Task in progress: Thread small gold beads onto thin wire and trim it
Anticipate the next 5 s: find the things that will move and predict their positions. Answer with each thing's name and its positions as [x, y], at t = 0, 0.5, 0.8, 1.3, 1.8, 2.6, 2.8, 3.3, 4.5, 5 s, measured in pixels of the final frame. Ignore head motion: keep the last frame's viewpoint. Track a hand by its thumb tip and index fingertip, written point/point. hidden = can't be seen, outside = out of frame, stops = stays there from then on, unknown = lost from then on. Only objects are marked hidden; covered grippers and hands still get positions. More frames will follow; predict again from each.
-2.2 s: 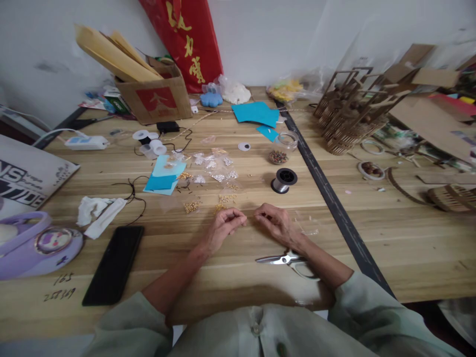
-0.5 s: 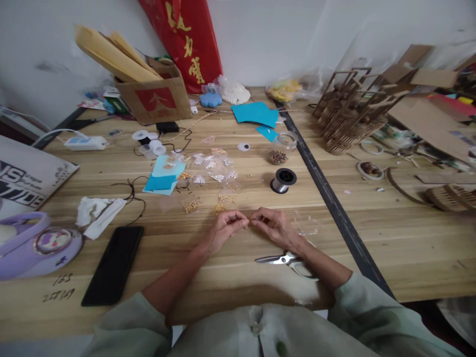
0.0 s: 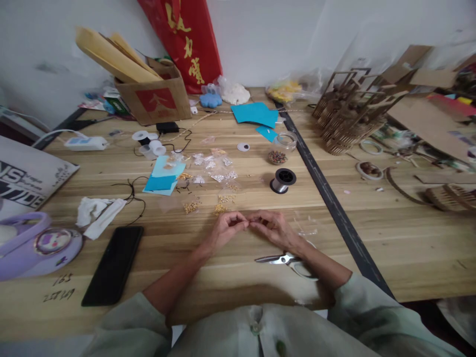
left hand: [250, 224]/[247, 228] [247, 228]/[247, 231] [247, 227]/[248, 230] [247, 227]/[249, 230] [248, 225]/[249, 229] [247, 222]/[247, 226] [248, 222]/[248, 227] [248, 225]/[249, 231] [249, 225]/[255, 208] [254, 229]/[258, 207]

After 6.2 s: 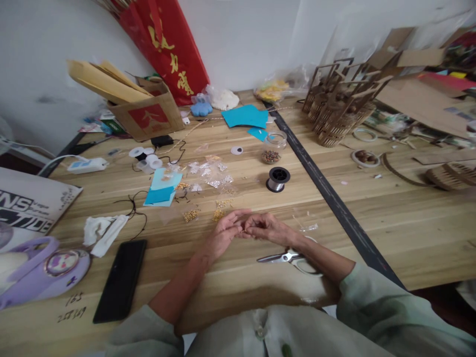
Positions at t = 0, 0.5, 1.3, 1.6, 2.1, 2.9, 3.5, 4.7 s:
left hand: [247, 228]/[251, 213] [252, 230]/[246, 226] [250, 234]/[244, 234] [251, 234]/[244, 231] [250, 230]/[246, 232] [246, 226]/[243, 228] [245, 227]/[242, 229] [248, 229]/[246, 230]

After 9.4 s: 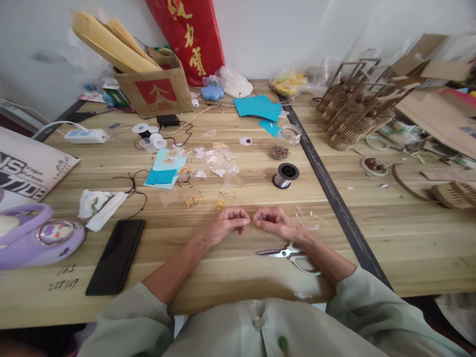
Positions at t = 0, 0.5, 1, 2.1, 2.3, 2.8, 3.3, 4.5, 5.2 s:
thin wire with small gold beads: [252, 222] [251, 222] [250, 222] [250, 218] [251, 218] [251, 212] [250, 213] [250, 218] [255, 222]
left hand: [251, 223]/[249, 225] [252, 223]/[249, 225] [252, 222]/[247, 225] [251, 219]/[250, 220] [253, 220]/[251, 223] [253, 217]/[246, 220] [249, 212]/[243, 216] [252, 220]/[246, 223] [255, 226]/[251, 227]
right hand: [255, 223]/[256, 229] [253, 223]/[255, 227] [251, 223]/[250, 221] [255, 215]/[255, 218] [256, 213]/[255, 217] [260, 208]/[255, 207] [264, 215]/[259, 213] [263, 212]/[256, 210] [264, 213]/[265, 212]

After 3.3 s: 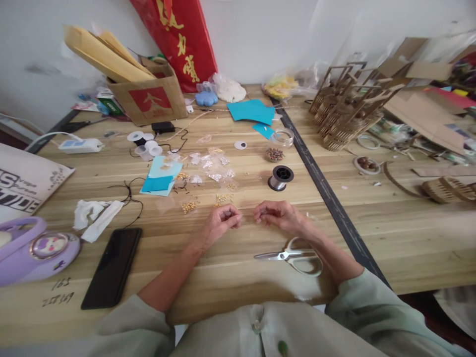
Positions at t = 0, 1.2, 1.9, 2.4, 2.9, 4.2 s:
thin wire with small gold beads: [246, 217] [247, 222] [251, 226] [253, 230] [253, 226] [251, 224]
left hand: [245, 217]/[239, 221] [248, 224]/[243, 227] [252, 230]/[248, 231] [256, 231]/[251, 232] [253, 228]/[250, 229] [252, 225]/[248, 226]

